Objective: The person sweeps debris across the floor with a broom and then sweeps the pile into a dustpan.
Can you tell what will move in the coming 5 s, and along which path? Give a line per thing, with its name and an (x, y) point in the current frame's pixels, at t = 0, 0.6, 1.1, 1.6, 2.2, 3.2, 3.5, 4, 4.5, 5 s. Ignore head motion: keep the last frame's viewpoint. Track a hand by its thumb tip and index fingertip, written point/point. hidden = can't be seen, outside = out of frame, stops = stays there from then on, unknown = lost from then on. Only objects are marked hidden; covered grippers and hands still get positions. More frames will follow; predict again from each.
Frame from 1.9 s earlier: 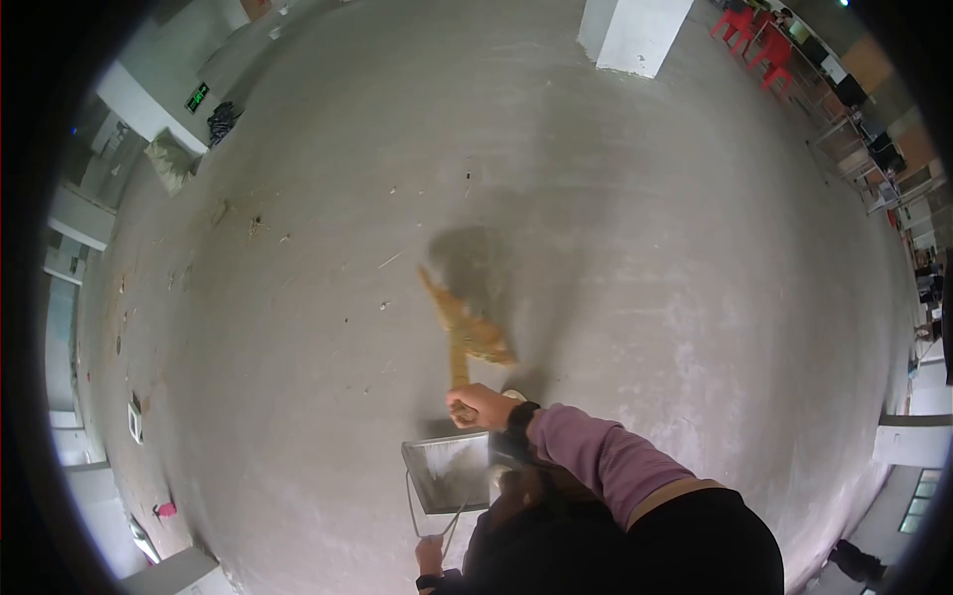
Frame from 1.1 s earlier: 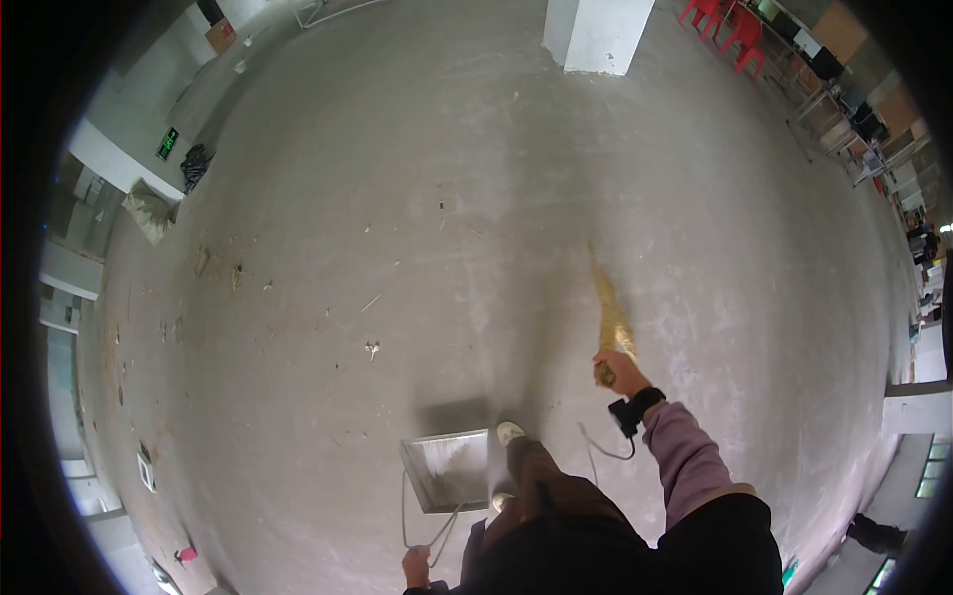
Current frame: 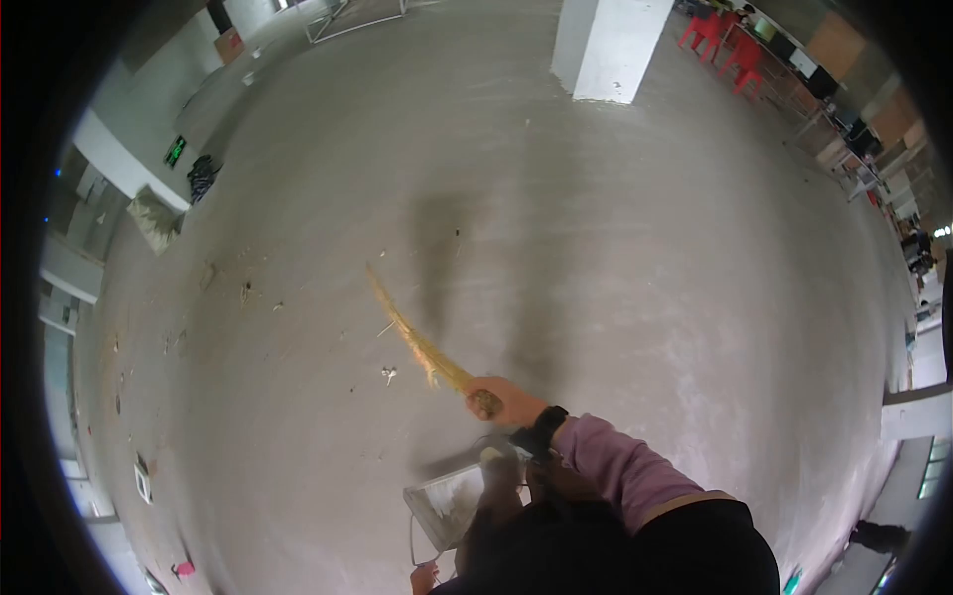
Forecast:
straw broom: (421, 347) (678, 266) (682, 196) (449, 216) (418, 188) (323, 183) (373, 145) (411, 141) (287, 228) (337, 234)
metal dustpan with long handle: (445, 507) (466, 443) (485, 379) (460, 423) (440, 440) (394, 325) (391, 329) (397, 346) (430, 355) (459, 381)
left hand: (435, 566)/(432, 568) (439, 519)/(434, 523) (468, 491)/(462, 492) (480, 511)/(472, 506) (468, 512)/(458, 503) (390, 400)/(402, 411) (404, 397)/(412, 407) (433, 397)/(443, 407) (480, 402)/(487, 408) (527, 407)/(539, 410)
right hand: (472, 392)/(473, 395) (659, 298)/(659, 302) (661, 238)/(656, 223) (436, 279)/(443, 279) (464, 223)/(456, 212) (366, 172)/(370, 177) (405, 148)/(408, 154) (408, 168)/(413, 166) (300, 239)/(306, 240) (359, 237)/(363, 235)

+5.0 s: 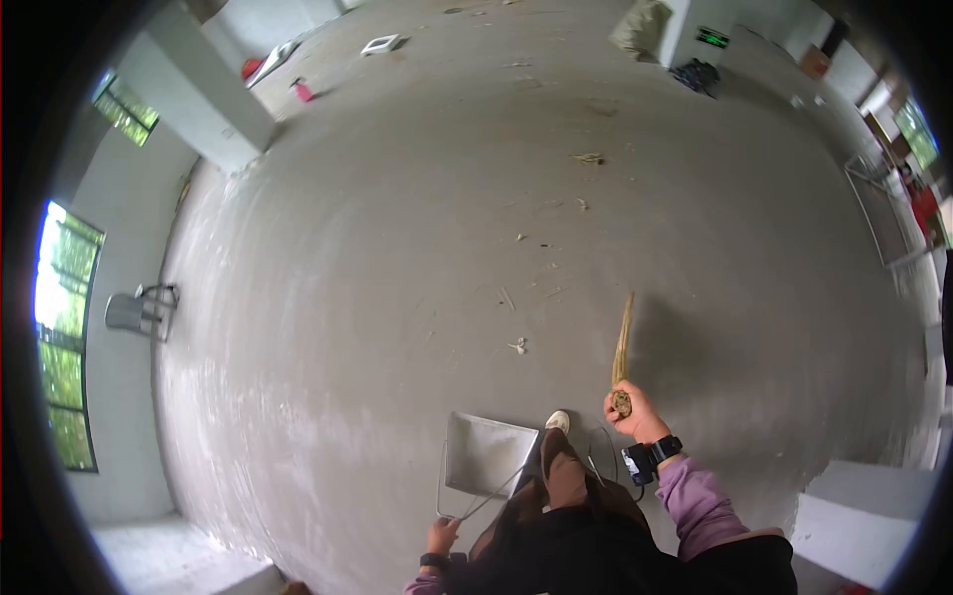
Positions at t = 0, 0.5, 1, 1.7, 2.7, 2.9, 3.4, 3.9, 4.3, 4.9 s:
straw broom: (621, 357) (535, 357) (419, 453) (447, 361) (351, 425) (324, 442) (366, 362) (378, 311) (299, 345) (230, 426)
metal dustpan with long handle: (487, 457) (457, 487) (460, 522) (475, 510) (449, 506) (435, 499) (409, 484) (388, 479) (387, 479) (350, 482)
left hand: (457, 519)/(456, 524) (457, 536)/(458, 540) (466, 564)/(469, 567) (480, 563)/(484, 564) (465, 546)/(472, 546) (459, 546)/(462, 547) (421, 530)/(428, 531) (403, 526)/(408, 527) (399, 532)/(406, 535) (371, 530)/(380, 532)
right hand: (615, 386)/(618, 390) (568, 418)/(568, 424) (487, 478)/(487, 481) (515, 337)/(508, 356) (402, 415)/(406, 425) (355, 423)/(361, 434) (418, 341)/(415, 359) (403, 321)/(405, 328) (339, 355)/(344, 359) (246, 418)/(250, 418)

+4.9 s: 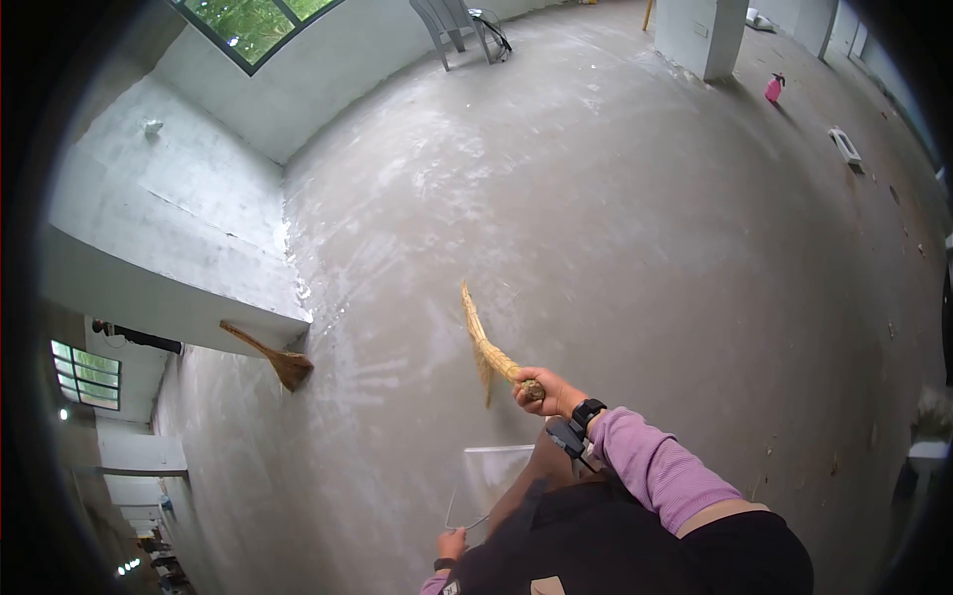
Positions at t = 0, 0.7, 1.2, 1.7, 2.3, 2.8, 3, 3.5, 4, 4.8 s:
straw broom: (484, 348) (575, 318) (727, 428) (761, 394) (541, 237) (523, 190) (573, 187) (743, 249) (750, 203) (514, 129)
metal dustpan with long handle: (493, 476) (481, 424) (498, 418) (519, 441) (493, 386) (506, 302) (522, 293) (543, 298) (536, 264) (504, 234)
left hand: (462, 530)/(465, 536) (436, 468)/(438, 476) (436, 454)/(435, 456) (450, 479)/(450, 483) (447, 415)/(452, 428) (454, 351)/(454, 364) (468, 326)/(464, 337) (491, 305)/(484, 315) (479, 291)/(475, 302) (467, 261)/(466, 270)
right hand: (518, 376)/(520, 381) (637, 359)/(615, 367) (757, 488)/(736, 483) (753, 450)/(741, 452) (577, 300)/(572, 303) (540, 206)/(538, 212) (608, 214)/(598, 219) (779, 303)/(771, 304) (758, 248)/(757, 253) (544, 133)/(539, 140)

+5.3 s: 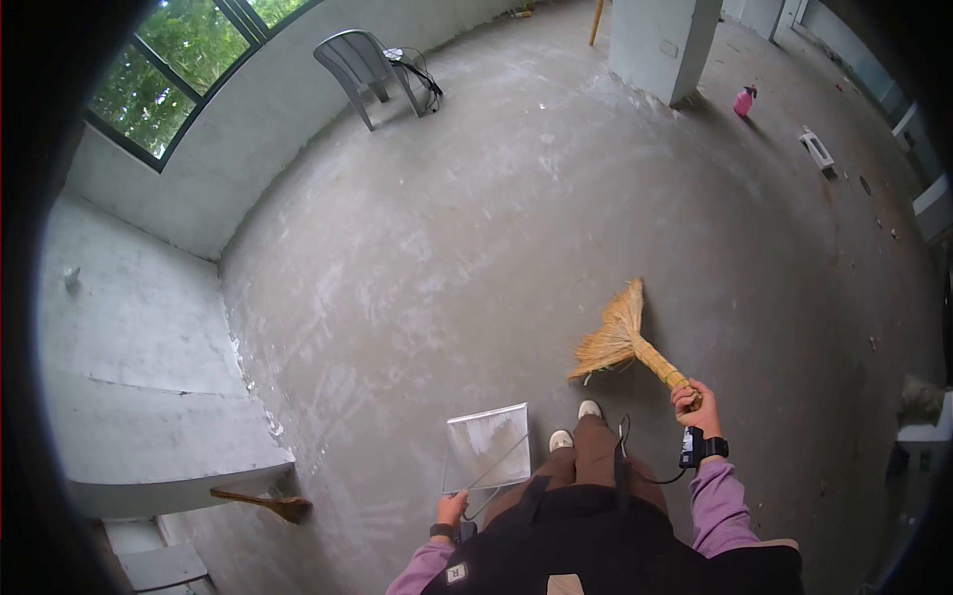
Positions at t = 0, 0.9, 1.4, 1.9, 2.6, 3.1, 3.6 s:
straw broom: (630, 342) (454, 221) (500, 216) (646, 237) (584, 160) (801, 214) hidden
metal dustpan with long handle: (490, 448) (450, 367) (444, 347) (453, 320) (484, 294) (568, 260) (748, 94)
left hand: (465, 491)/(466, 497) (418, 426)/(420, 435) (407, 392)/(407, 400) (417, 358)/(416, 366) (425, 317)/(421, 322) (492, 257)/(490, 264) (677, 21)/(678, 22)
right hand: (692, 378)/(683, 384) (496, 244)/(491, 252) (564, 236)/(554, 245) (682, 263)/(671, 267) (615, 188)/(607, 195) (854, 270)/(843, 274) unknown

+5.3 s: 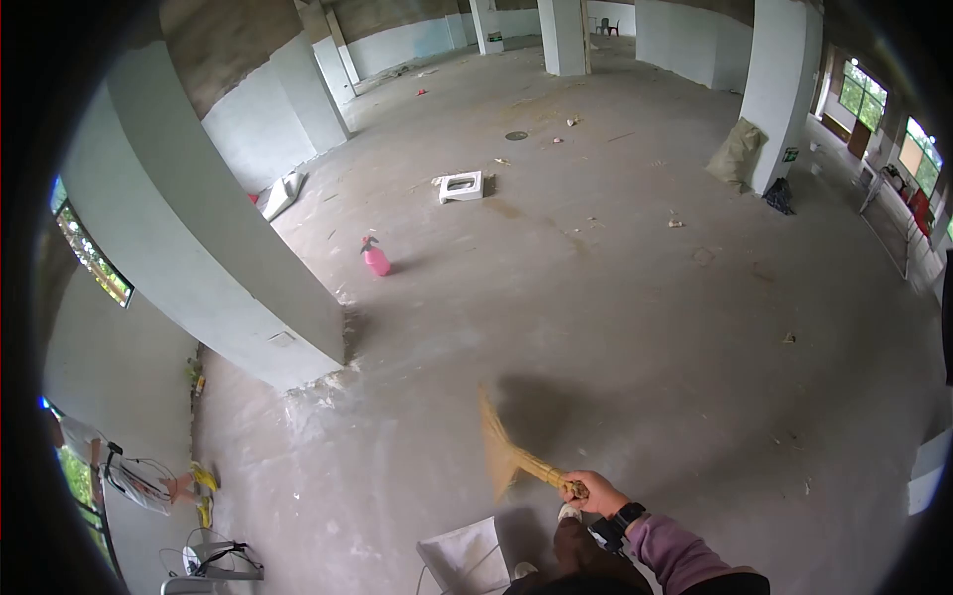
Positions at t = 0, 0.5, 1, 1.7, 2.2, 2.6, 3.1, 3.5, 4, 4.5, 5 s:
straw broom: hidden (628, 415) (723, 424) (732, 454) (712, 559) (710, 529) (775, 399) (777, 504) (786, 488) (829, 373) (836, 482)
metal dustpan with long handle: hidden (506, 523) (537, 502) (565, 452) (576, 440) (584, 434) (584, 442) (588, 434) (646, 412) (692, 397) (720, 390)

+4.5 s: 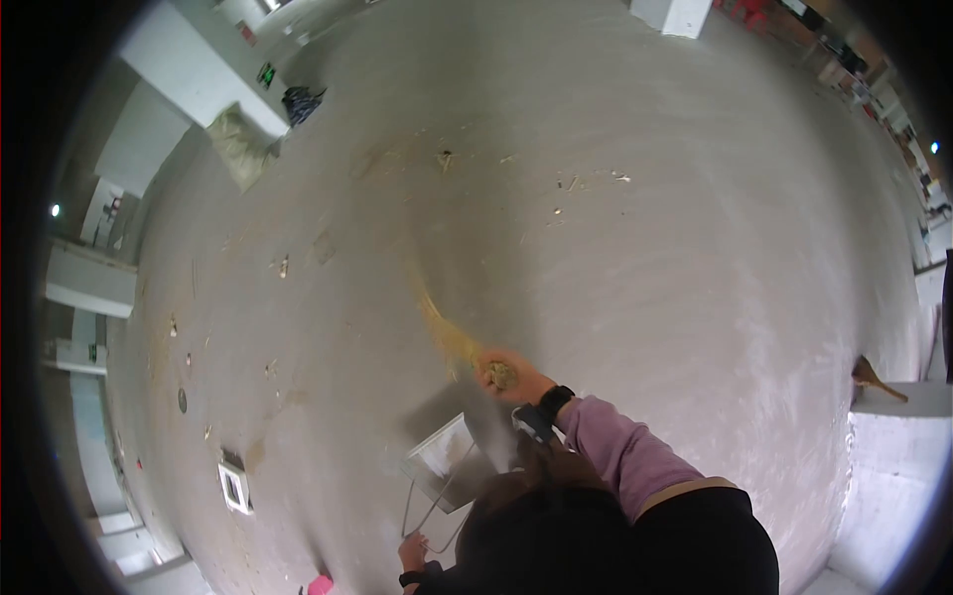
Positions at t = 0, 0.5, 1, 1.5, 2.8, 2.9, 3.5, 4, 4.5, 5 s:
straw broom: (453, 339) (623, 320) (578, 313) (453, 294) (546, 172) (527, 167) (646, 191) (749, 237) (702, 175) (574, 124)
metal dustpan with long handle: (450, 463) (447, 435) (441, 430) (428, 421) (475, 283) (478, 282) (483, 285) (521, 239) (540, 210) (512, 236)
left hand: (417, 534)/(419, 533) (416, 503)/(416, 498) (408, 495)/(411, 492) (398, 469)/(402, 471) (415, 351)/(413, 353) (418, 340)/(419, 345) (442, 307)/(442, 317) (460, 263)/(459, 272) (481, 244)/(481, 249) (492, 274)/(489, 278)
right hand: (491, 366)/(487, 366) (620, 366)/(620, 370) (549, 383)/(540, 364) (501, 344)/(497, 345) (524, 234)/(521, 222) (522, 216)/(520, 207) (645, 217)/(644, 224) (733, 232)/(730, 235) (669, 177)/(670, 182) (567, 160)/(565, 157)

